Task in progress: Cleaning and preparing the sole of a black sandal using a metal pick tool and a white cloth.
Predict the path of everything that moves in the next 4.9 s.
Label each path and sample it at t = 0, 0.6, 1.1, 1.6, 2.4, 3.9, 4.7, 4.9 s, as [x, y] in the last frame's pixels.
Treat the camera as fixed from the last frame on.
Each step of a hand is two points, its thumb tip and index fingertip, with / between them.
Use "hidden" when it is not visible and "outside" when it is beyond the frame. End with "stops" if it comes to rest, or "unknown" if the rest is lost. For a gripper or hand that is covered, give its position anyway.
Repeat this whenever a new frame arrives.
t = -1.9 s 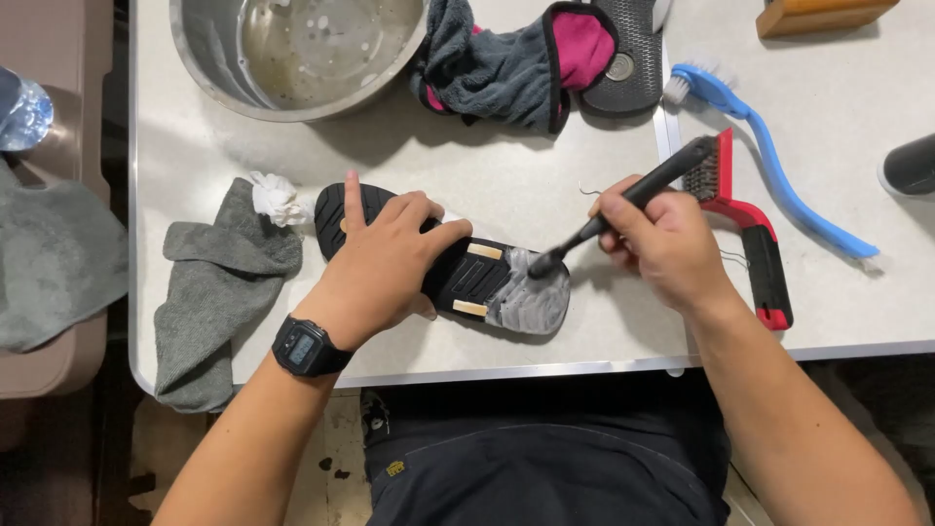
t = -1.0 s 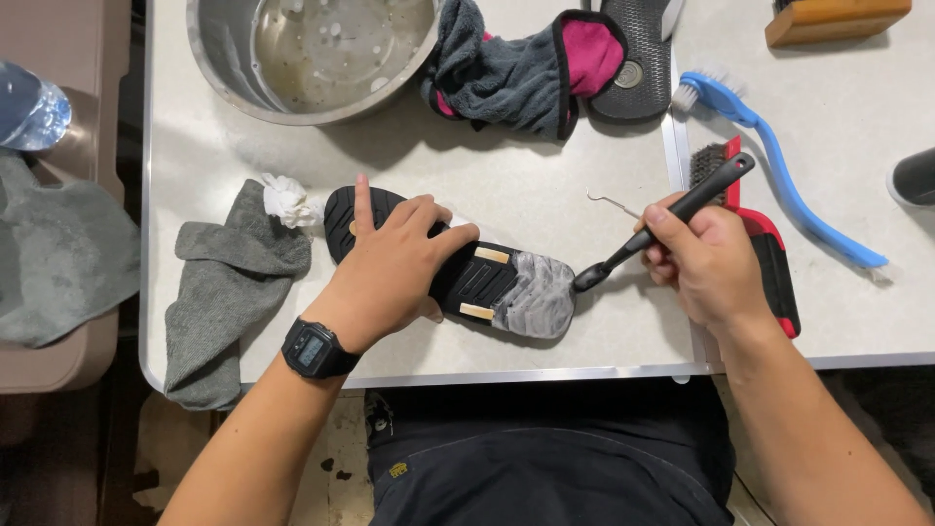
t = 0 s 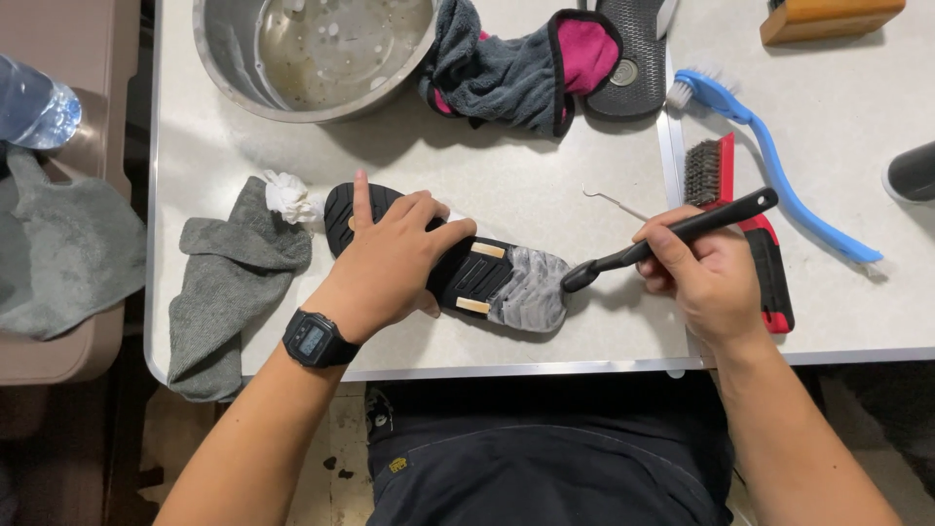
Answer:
black sandal with tan sole inserts: [447, 264] [449, 265] [449, 264] [447, 242] [446, 229] stops
black long-handled brush: [671, 238] [574, 252] [566, 225] [574, 191] [595, 152] [570, 184] [580, 161] [556, 185]
left hand: [426, 308]/[465, 232] [429, 305]/[468, 234] [438, 269]/[469, 235] [432, 272]/[462, 211] [429, 267]/[463, 201] [420, 279]/[461, 195] stops
right hand: [652, 227]/[640, 243] [555, 252]/[555, 265] [542, 233]/[553, 248] [554, 190]/[560, 209] [575, 152]/[574, 170] [547, 179]/[550, 199] [567, 150]/[561, 171] [538, 183]/[542, 197]

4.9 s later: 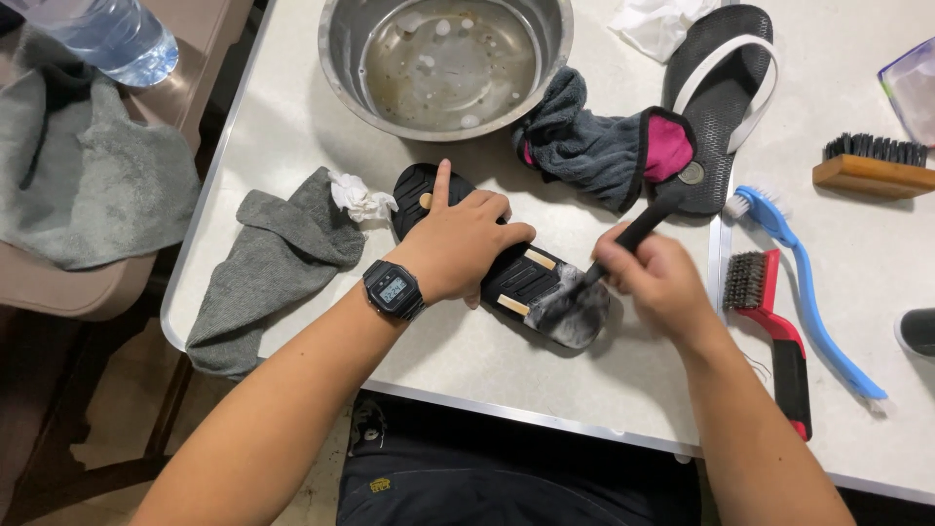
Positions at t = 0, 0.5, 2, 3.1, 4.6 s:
black long-handled brush: [614, 254] [594, 271] [617, 253] [631, 219] [612, 240]
right hand: [598, 248]/[596, 261] [567, 263]/[569, 275] [600, 247]/[599, 261] [613, 218]/[613, 219] [581, 240]/[588, 251]

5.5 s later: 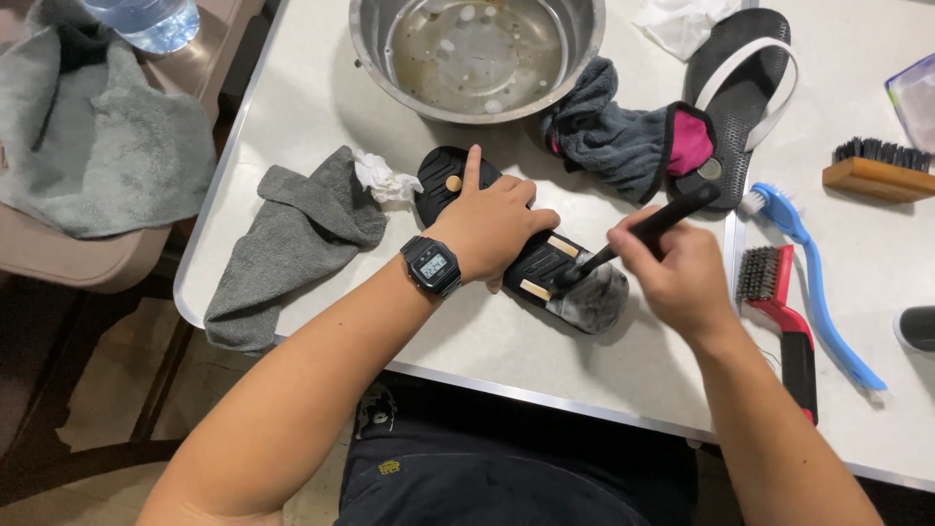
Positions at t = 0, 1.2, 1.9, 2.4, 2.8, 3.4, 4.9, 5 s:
black long-handled brush: [637, 237] [607, 243] [624, 229] [633, 223] [638, 241] [665, 227] [619, 283] [657, 262]
left hand: [482, 283]/[551, 223] [492, 270]/[553, 223] [490, 277]/[545, 230] [489, 276]/[544, 229] [507, 254]/[557, 227] [483, 285]/[552, 223] stops
right hand: [610, 233]/[613, 238] [587, 240]/[586, 247] [604, 230]/[606, 235] [616, 221]/[618, 226] [610, 236]/[612, 238] [645, 223]/[644, 232] [596, 278]/[594, 284] [629, 258]/[625, 264]

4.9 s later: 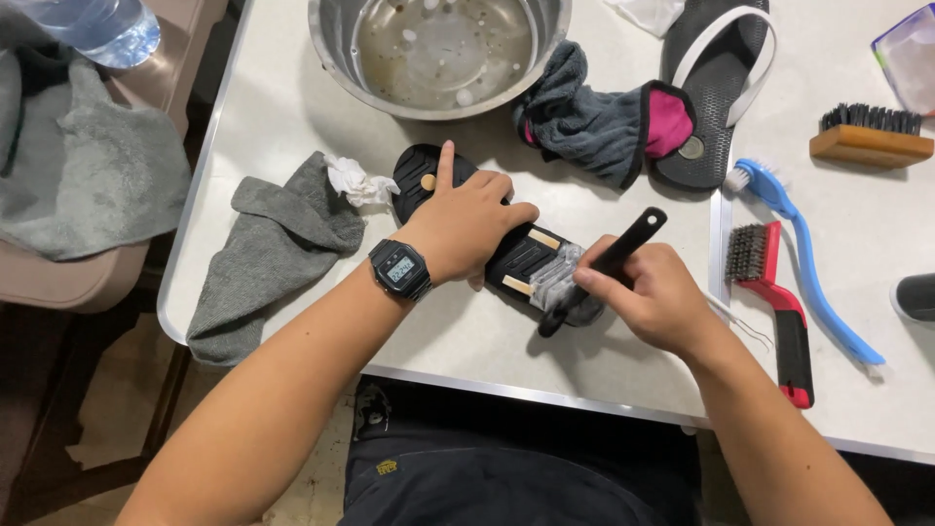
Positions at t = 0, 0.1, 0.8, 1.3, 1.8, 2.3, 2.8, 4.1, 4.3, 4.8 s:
black long-handled brush: [602, 272] [639, 247] [637, 278] [669, 265] [677, 267] [682, 213] [648, 204] [601, 207] [620, 189] [590, 220]
right hand: [578, 268]/[577, 274] [610, 245]/[607, 252] [601, 275]/[600, 280] [636, 262]/[630, 272] [648, 266]/[642, 274] [669, 206]/[666, 217] [640, 193]/[635, 201] [580, 201]/[581, 211] [602, 181]/[599, 197] [563, 211]/[563, 224]

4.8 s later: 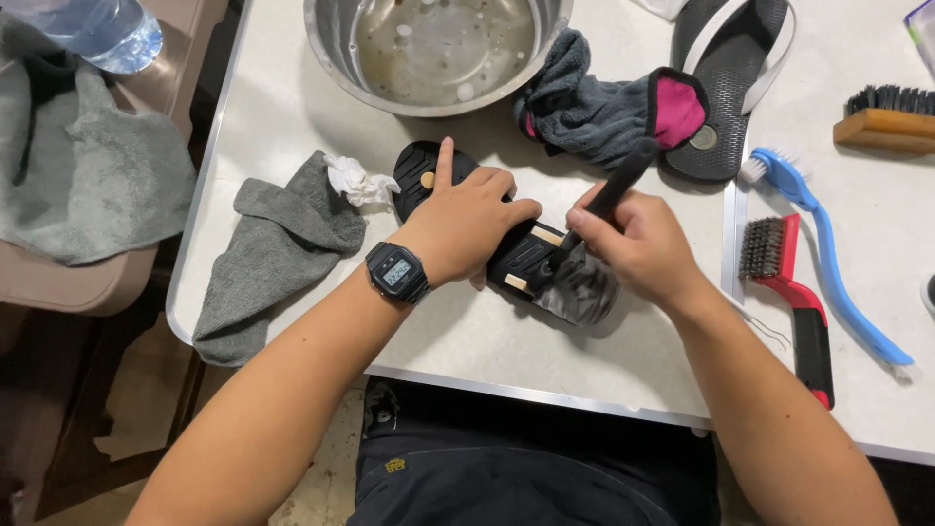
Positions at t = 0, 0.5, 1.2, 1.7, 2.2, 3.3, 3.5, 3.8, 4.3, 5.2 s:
black sandal with tan sole inserts: [505, 238] [506, 240] [505, 238] [506, 240] [506, 238] [506, 234] [506, 234] [506, 234] [506, 234] [476, 281]
black long-handled brush: [596, 216] [623, 197] [593, 228] [649, 186] [648, 189] [713, 356] [710, 348] [695, 339] [683, 350] [683, 350]
small dark gray cloth: [275, 254] [275, 254] [275, 254] [275, 254] [275, 254] [262, 253] [259, 251] [258, 330] [253, 202] [253, 202]
gray and pink cloth: [608, 110] [608, 110] [608, 110] [608, 110] [608, 110] [608, 110] [608, 110] [608, 110] [608, 110] [634, 235]
left hand: [468, 285]/[530, 212] [468, 287]/[529, 213] [468, 285]/[529, 216] [468, 285]/[528, 215] [469, 283]/[529, 213] [350, 258]/[334, 194] [280, 263]/[273, 256] [236, 294]/[214, 321] [352, 236]/[276, 163] [496, 334]/[495, 252]
right hand: [568, 208]/[568, 221] [596, 195]/[599, 205] [556, 221]/[555, 234] [631, 178]/[628, 192] [626, 183]/[623, 196] [720, 349]/[713, 339] [725, 370]/[727, 331] [704, 387]/[714, 342] [624, 180]/[657, 81] [610, 242]/[602, 222]

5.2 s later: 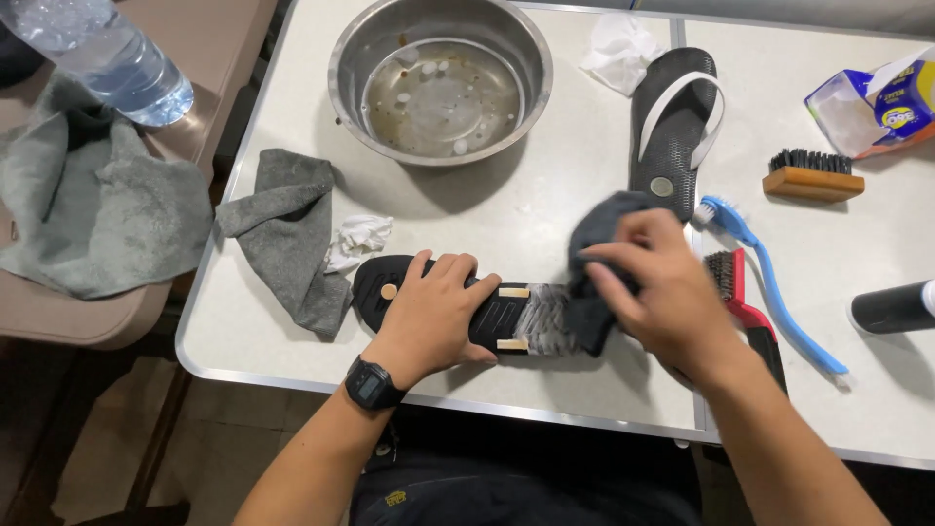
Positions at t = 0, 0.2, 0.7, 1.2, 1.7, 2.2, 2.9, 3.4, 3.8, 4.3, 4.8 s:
black sandal with tan sole inserts: [475, 310] [472, 311] [471, 316] [471, 315] [473, 316] [470, 316] [467, 317] [440, 316] [439, 318] [436, 324] [439, 316]
gray and pink cloth: [614, 263] [585, 269] [578, 279] [559, 299] [640, 248] [621, 204] [652, 129] [542, 247] [547, 265] [540, 287] [545, 285]
left hand: [493, 360]/[492, 283] [499, 365]/[490, 285] [499, 364]/[490, 287] [497, 364]/[491, 288] [502, 366]/[498, 286] [500, 367]/[495, 287] [493, 368]/[488, 288] [479, 355]/[455, 285] stops
right hand: [593, 271]/[585, 254] [512, 302]/[511, 280] [519, 338]/[512, 317] [540, 384]/[534, 381] [736, 218]/[710, 205] [672, 186]/[648, 179] [715, 88]/[733, 72] [496, 298]/[481, 283] [534, 321]/[513, 299] [515, 344]/[494, 333] [531, 355]/[517, 344]

